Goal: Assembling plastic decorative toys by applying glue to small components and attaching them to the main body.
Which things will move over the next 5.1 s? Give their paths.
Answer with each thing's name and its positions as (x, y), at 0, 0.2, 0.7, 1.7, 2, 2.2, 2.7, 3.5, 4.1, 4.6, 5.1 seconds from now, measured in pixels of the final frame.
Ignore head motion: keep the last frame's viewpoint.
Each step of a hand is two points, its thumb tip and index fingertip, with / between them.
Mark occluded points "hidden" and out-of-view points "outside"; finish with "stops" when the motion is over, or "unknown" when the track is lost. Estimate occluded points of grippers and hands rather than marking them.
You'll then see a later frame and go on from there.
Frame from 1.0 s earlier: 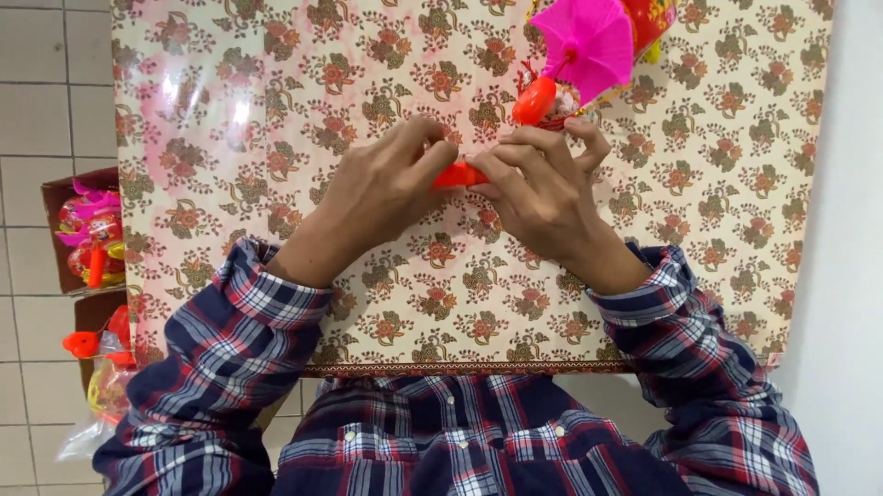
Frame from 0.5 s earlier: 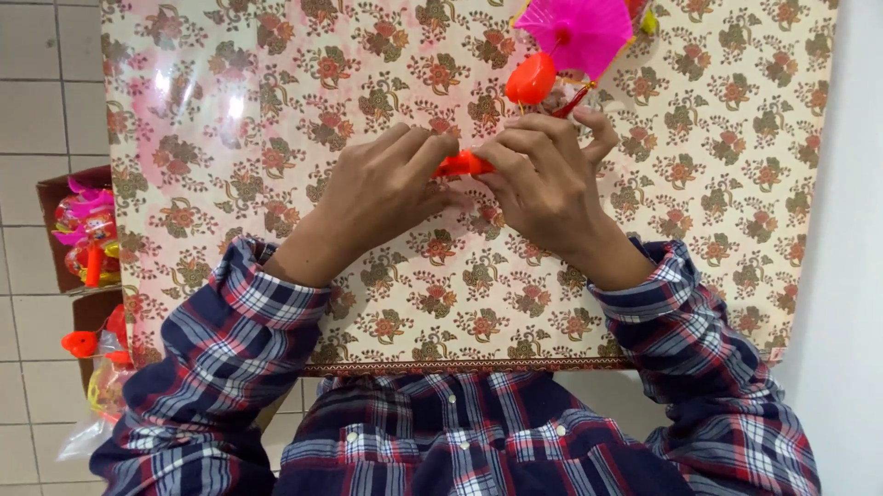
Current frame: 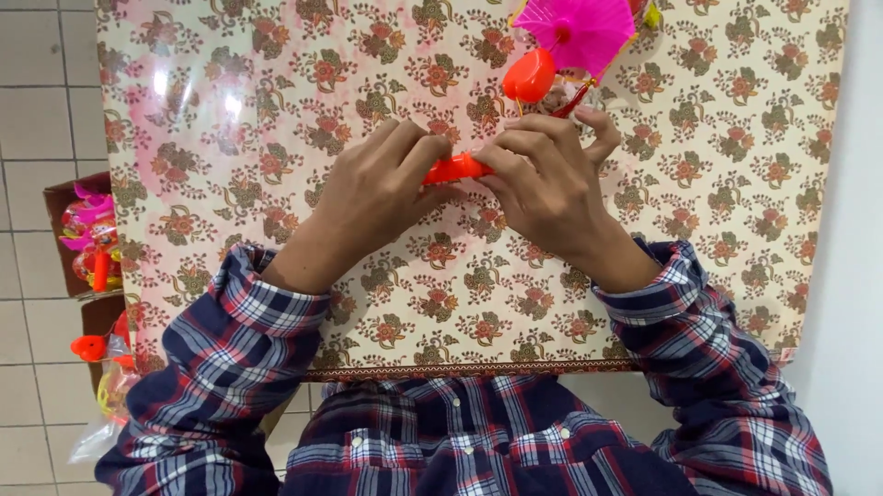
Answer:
orange plastic handle tube: (439, 171) (446, 163) (446, 163) (416, 152) (417, 157) (420, 160) (436, 171) (446, 186) stops
blue and white battery: hidden hidden hidden hidden (574, 202) (574, 202) (585, 142) (498, 203) hidden hidden hidden
blue and white battery: hidden hidden hidden hidden (589, 193) (589, 193) (604, 152) (487, 227) (500, 212) (504, 207) (475, 195)
left hand: (461, 188)/(447, 152) (458, 172)/(447, 149) (458, 168)/(448, 152) (451, 174)/(422, 132) (450, 179)/(422, 137) (453, 180)/(428, 139) (456, 185)/(444, 151) (472, 204)/(455, 171) stops
right hand: (474, 172)/(481, 151) (474, 169)/(483, 148) (475, 169)/(481, 150) (519, 129)/(493, 104) (603, 110)/(587, 124) (567, 205)/(565, 164) (582, 140)/(586, 118) (488, 221)/(509, 193) (468, 216)/(494, 168) (488, 223)/(533, 222) (532, 138)/(514, 108)

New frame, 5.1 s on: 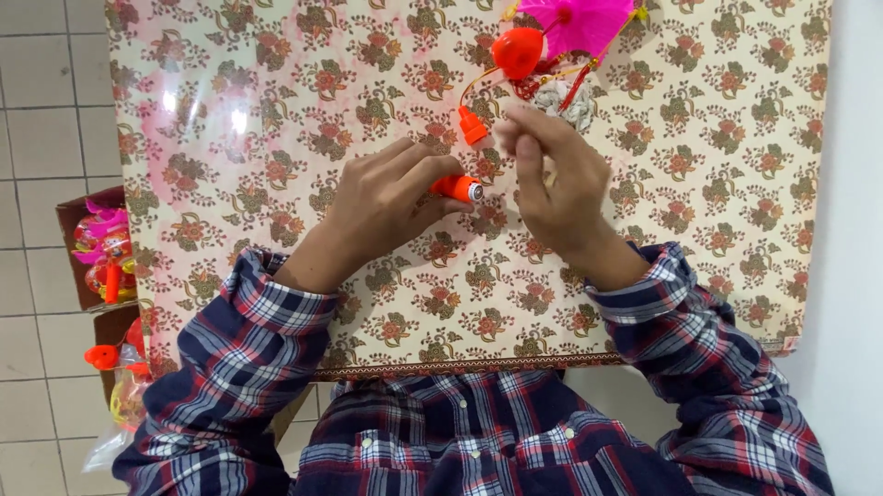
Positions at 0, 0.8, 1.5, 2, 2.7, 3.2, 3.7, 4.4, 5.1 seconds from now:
orange plastic handle tube: (450, 186) (437, 173) (432, 172) (445, 176) (440, 174) (436, 172) (438, 166) stops
toy lantern with pink umbrella and wired orange cap: (570, 28) (572, 20) (582, 26) (576, 36) (576, 50) stops
blue and white battery: (473, 192) (462, 164) (457, 164) hidden hidden hidden hidden hidden hidden
left hand: (469, 201)/(459, 172) (452, 187)/(441, 159) (451, 187)/(438, 162) (452, 187)/(446, 174) (467, 198)/(429, 166) (463, 194)/(438, 153) (454, 175)/(444, 150) (452, 174)/(421, 161) (441, 167)/(425, 158)
right hand: (525, 134)/(507, 106) (488, 157)/(477, 130) (473, 157)/(478, 148) (466, 170)/(469, 173) (467, 180)/(473, 152) (467, 176)/(476, 144) (467, 178)/(477, 146) (469, 176)/(484, 144) (466, 180)/(486, 147)

